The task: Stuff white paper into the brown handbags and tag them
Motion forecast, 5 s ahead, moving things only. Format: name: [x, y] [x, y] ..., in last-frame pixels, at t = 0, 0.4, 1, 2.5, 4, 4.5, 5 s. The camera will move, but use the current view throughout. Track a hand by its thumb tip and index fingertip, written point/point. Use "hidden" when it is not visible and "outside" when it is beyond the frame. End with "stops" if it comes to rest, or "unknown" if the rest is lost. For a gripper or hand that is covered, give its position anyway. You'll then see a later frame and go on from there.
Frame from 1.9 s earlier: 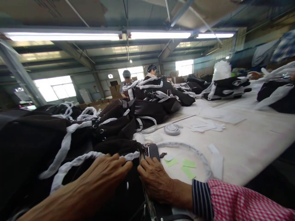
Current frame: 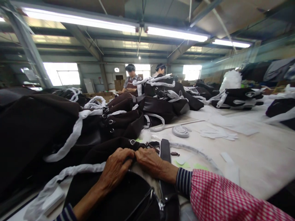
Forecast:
dark brown handbag with beige lining: [124, 187] [123, 177] [123, 188] [124, 190] [126, 177] [123, 180] [120, 184]
light green paper tag: [200, 168] [200, 168] [200, 168] [200, 168] [198, 166] [198, 158] [143, 160]
left hand: [130, 160]/[133, 161] [132, 159]/[133, 160] [129, 160]/[134, 159] [134, 159]/[140, 160] [134, 170]/[142, 172] unknown
right hand: [138, 156]/[137, 158] [137, 156]/[137, 157] [139, 157]/[137, 158] [148, 165]/[146, 167] [205, 171]/[205, 173] [204, 157]/[203, 162] [147, 160]/[149, 163]

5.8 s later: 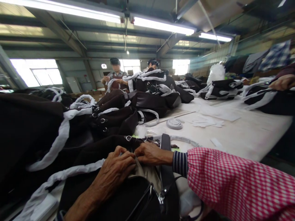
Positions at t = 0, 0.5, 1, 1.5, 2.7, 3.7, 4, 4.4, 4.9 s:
dark brown handbag with beige lining: [120, 187] [123, 188] [123, 184] [128, 170] [122, 167] [120, 169] [120, 169] [121, 166] [123, 162]
coiled white-wrapped strap: [174, 123] [174, 123] [174, 123] [174, 123] [174, 123] [174, 123] [174, 123] [174, 123] [169, 115]
left hand: [135, 164]/[136, 168] [135, 167]/[139, 164] [133, 166]/[138, 166] [134, 155]/[136, 152] [136, 145]/[139, 145] [136, 145]/[138, 147] [133, 145]/[137, 148] [136, 147]/[140, 149] [134, 147]/[139, 152]
right hand: [139, 159]/[140, 162] [150, 177]/[147, 175] [150, 179]/[153, 177] [142, 152]/[140, 151] [168, 131]/[168, 131] [177, 131]/[176, 131] [171, 132]/[169, 133] [185, 126]/[183, 129] [175, 125]/[174, 126]

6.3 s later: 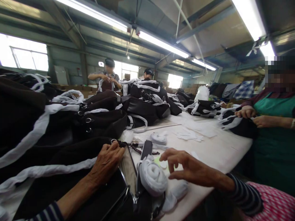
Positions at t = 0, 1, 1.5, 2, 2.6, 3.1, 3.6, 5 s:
dark brown handbag with beige lining: [94, 187] [97, 184] [93, 190] [91, 193] [91, 192] [91, 192] [91, 190] [91, 188]
coiled white-wrapped strap: [153, 176] [151, 180] [144, 174] [141, 176] [141, 176] [143, 174] [143, 174] [140, 168]
left hand: [120, 153]/[120, 159] [119, 149]/[118, 153] [120, 151]/[121, 155] [122, 155]/[127, 152] [120, 158]/[126, 157] [122, 156]/[126, 156] [122, 155]/[126, 153] [127, 139]/[124, 146]
right hand: [168, 178]/[174, 178] [155, 162]/[154, 162] [139, 155]/[138, 159] [132, 163]/[137, 164] [131, 162]/[136, 161] [123, 157]/[129, 157] [129, 159]/[134, 158] [133, 151]/[138, 150]

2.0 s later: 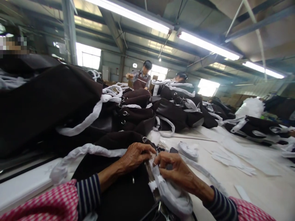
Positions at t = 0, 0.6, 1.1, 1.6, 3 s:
coiled white-wrapped strap: [173, 192] [173, 191] [173, 190] [174, 189] [174, 182]
left hand: [151, 157]/[155, 155] [150, 159]/[156, 161] [152, 159]/[155, 160] [154, 158]/[156, 157] [163, 144]/[157, 149]
right hand: [163, 172]/[169, 175] [162, 170]/[168, 171] [154, 161]/[160, 163] [159, 165]/[164, 166] [169, 159]/[173, 160]

